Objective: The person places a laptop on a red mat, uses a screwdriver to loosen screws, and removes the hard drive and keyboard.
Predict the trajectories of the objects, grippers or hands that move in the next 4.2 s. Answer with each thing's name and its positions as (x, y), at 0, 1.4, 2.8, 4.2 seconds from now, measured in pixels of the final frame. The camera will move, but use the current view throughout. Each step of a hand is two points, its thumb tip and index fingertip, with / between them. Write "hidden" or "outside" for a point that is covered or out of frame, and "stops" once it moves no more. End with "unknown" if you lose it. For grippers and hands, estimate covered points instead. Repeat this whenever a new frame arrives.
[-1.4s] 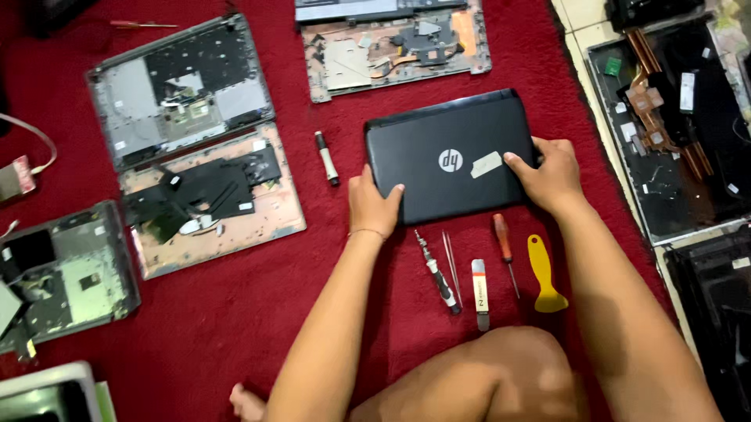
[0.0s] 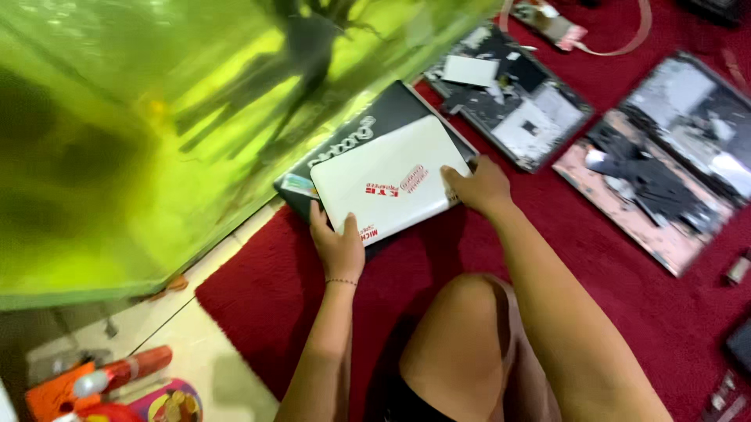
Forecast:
small netbook with white lid and black base: (391, 179) (458, 214) (453, 230) (451, 259)
left hand: (349, 217)/(310, 202) (402, 217)/(397, 200) (409, 223)/(410, 207) (400, 239)/(385, 233)
right hand: (447, 171)/(470, 165) (506, 223)/(508, 211) (431, 214)/(431, 214) (434, 142)/(431, 140)

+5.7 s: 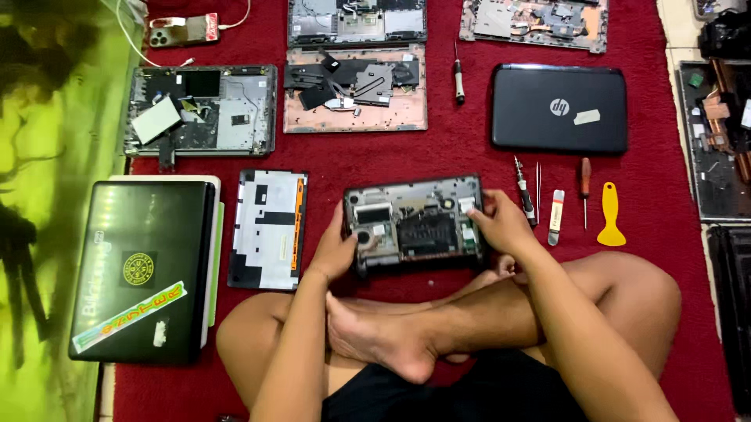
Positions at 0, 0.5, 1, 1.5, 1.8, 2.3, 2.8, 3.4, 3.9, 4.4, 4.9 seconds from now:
small netbook with white lid and black base: (417, 224) (410, 219) (413, 204) (409, 212) (432, 197) (413, 217) stops
black and silver precision screwdriver: (524, 192) (524, 192) (524, 192) (524, 192) (524, 192) (524, 192) (511, 194) (406, 245) (406, 241) (460, 173) (452, 171)
black hard drive in caddy: (426, 233) (418, 228) (417, 214) (401, 223) (418, 187) (407, 206) stops
left hand: (359, 236)/(346, 198) (350, 236)/(337, 240) (344, 213)/(332, 205) (364, 230)/(362, 222) (369, 225)/(364, 221) (358, 235)/(351, 226) (350, 243)/(350, 233) (351, 251)/(353, 244) (358, 247)/(354, 236) (421, 225)/(407, 201) (420, 209)/(416, 186)
right hand: (468, 214)/(483, 194) (450, 214)/(469, 182) (438, 189)/(455, 178) (430, 199)/(437, 199) (434, 213)/(446, 216) (492, 216)/(490, 205) (505, 209)/(524, 214) (408, 252)/(413, 239) (407, 248)/(412, 237) (464, 180)/(474, 166) (454, 177)/(462, 166)

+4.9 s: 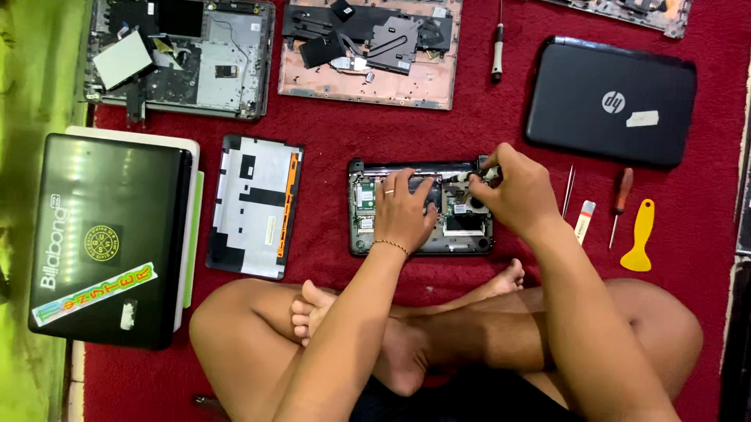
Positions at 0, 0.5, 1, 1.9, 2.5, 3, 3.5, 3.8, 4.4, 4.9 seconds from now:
black and silver precision screwdriver: (475, 176) (475, 176) (466, 189) (458, 216) (457, 219) (450, 226) (451, 221) stops
left hand: (430, 208)/(429, 181) (431, 208)/(430, 181) (440, 219)/(434, 182) (443, 225)/(439, 198) (423, 207)/(418, 189) (359, 231)/(360, 216) (366, 222)/(369, 210) stops
right hand: (475, 180)/(487, 169) (478, 179)/(488, 168) (468, 189)/(484, 184) (472, 210)/(475, 191) (470, 197)/(476, 180) (463, 202)/(465, 180) (466, 207)/(472, 177) (469, 209)/(470, 184) (469, 197)/(478, 181) (473, 206)/(479, 186)

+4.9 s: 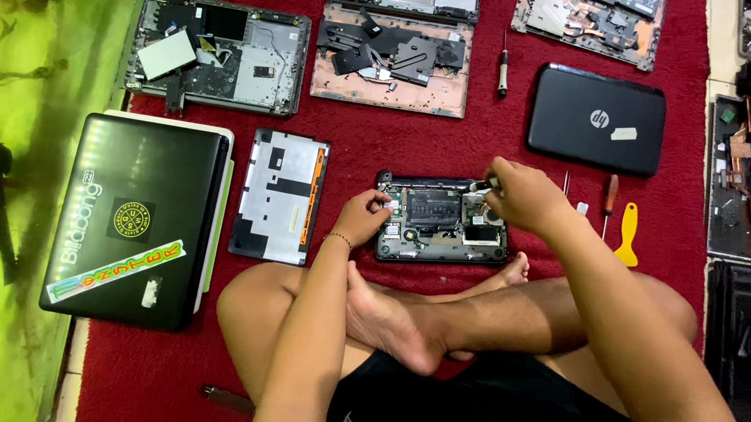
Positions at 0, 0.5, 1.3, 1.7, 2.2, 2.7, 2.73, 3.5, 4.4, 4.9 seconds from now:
black and silver precision screwdriver: (485, 188) (491, 194) (446, 201) (439, 201) (438, 201) (414, 203) (414, 204) (409, 204) (409, 199) (410, 197)
left hand: (388, 212)/(389, 202) (408, 206)/(408, 189) (366, 207)/(363, 211) (366, 212)/(362, 210) (365, 212)/(361, 214) (362, 210)/(362, 213) (363, 211)/(362, 213) (387, 204)/(395, 198) (397, 213)/(402, 205) (398, 214)/(402, 205)
right hand: (488, 195)/(493, 178) (496, 207)/(493, 186) (444, 203)/(454, 193) (437, 205)/(445, 195) (436, 205)/(442, 196) (416, 201)/(427, 201) (418, 203)/(424, 203) (415, 205)/(418, 188) (423, 205)/(418, 185) (420, 210)/(409, 180)

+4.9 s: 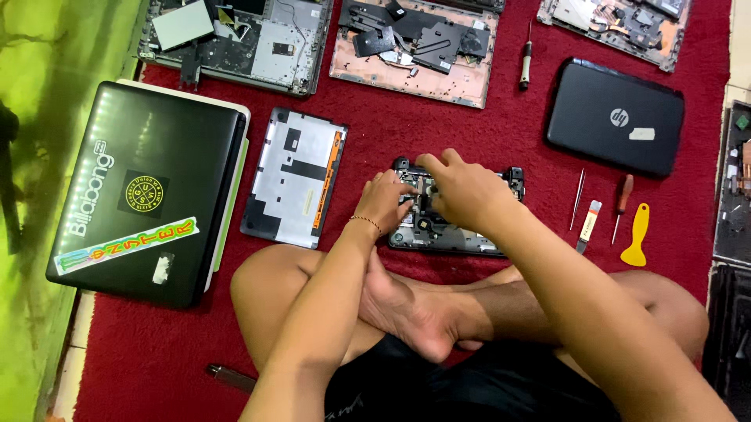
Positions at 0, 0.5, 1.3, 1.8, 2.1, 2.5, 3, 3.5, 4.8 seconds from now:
black and silver precision screwdriver: (429, 185) (442, 189) (512, 206) (521, 220) (518, 221) (519, 221) (497, 218) (495, 217) (501, 213)
left hand: (412, 203)/(415, 194) (410, 201)/(414, 191) (389, 181)/(387, 178) (378, 195)/(377, 194) (377, 198)/(375, 197) (375, 201)/(374, 199) (375, 202)/(374, 199) (381, 202)/(375, 198) (461, 239)/(468, 221)
right hand: (439, 199)/(430, 168) (447, 206)/(448, 180) (500, 213)/(511, 202) (514, 226)/(527, 218) (514, 227)/(524, 218) (512, 226)/(525, 220) (493, 222)/(497, 214) (497, 220)/(506, 211) (510, 216)/(512, 202)

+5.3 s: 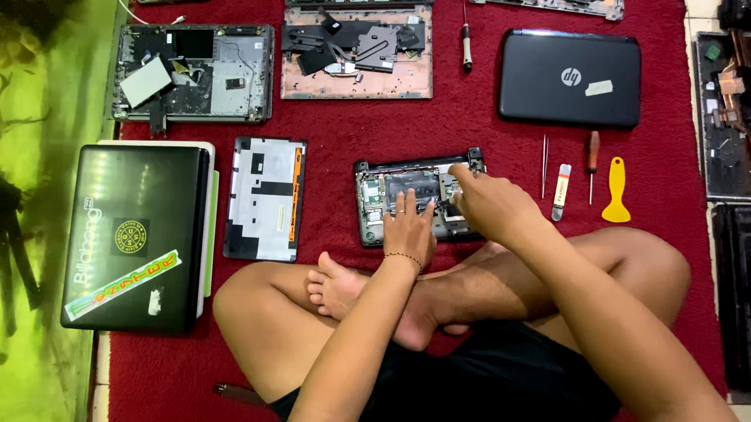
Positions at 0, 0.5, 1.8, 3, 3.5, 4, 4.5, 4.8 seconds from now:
black and silver precision screwdriver: (455, 196) (454, 197) (485, 203) (506, 169) (509, 180) stops
left hand: (431, 235)/(431, 205) (427, 231)/(431, 204) (439, 218)/(439, 210) (336, 212)/(334, 212) (340, 210)/(339, 207) (340, 209)/(343, 204) (347, 199)/(347, 196) (379, 225)/(369, 187)
right hand: (462, 198)/(459, 177) (465, 199)/(463, 183) (490, 212)/(497, 199) (509, 195)/(519, 188) (434, 217)/(434, 214) (431, 212)/(433, 207) (447, 184)/(447, 183) (444, 177)/(443, 172)

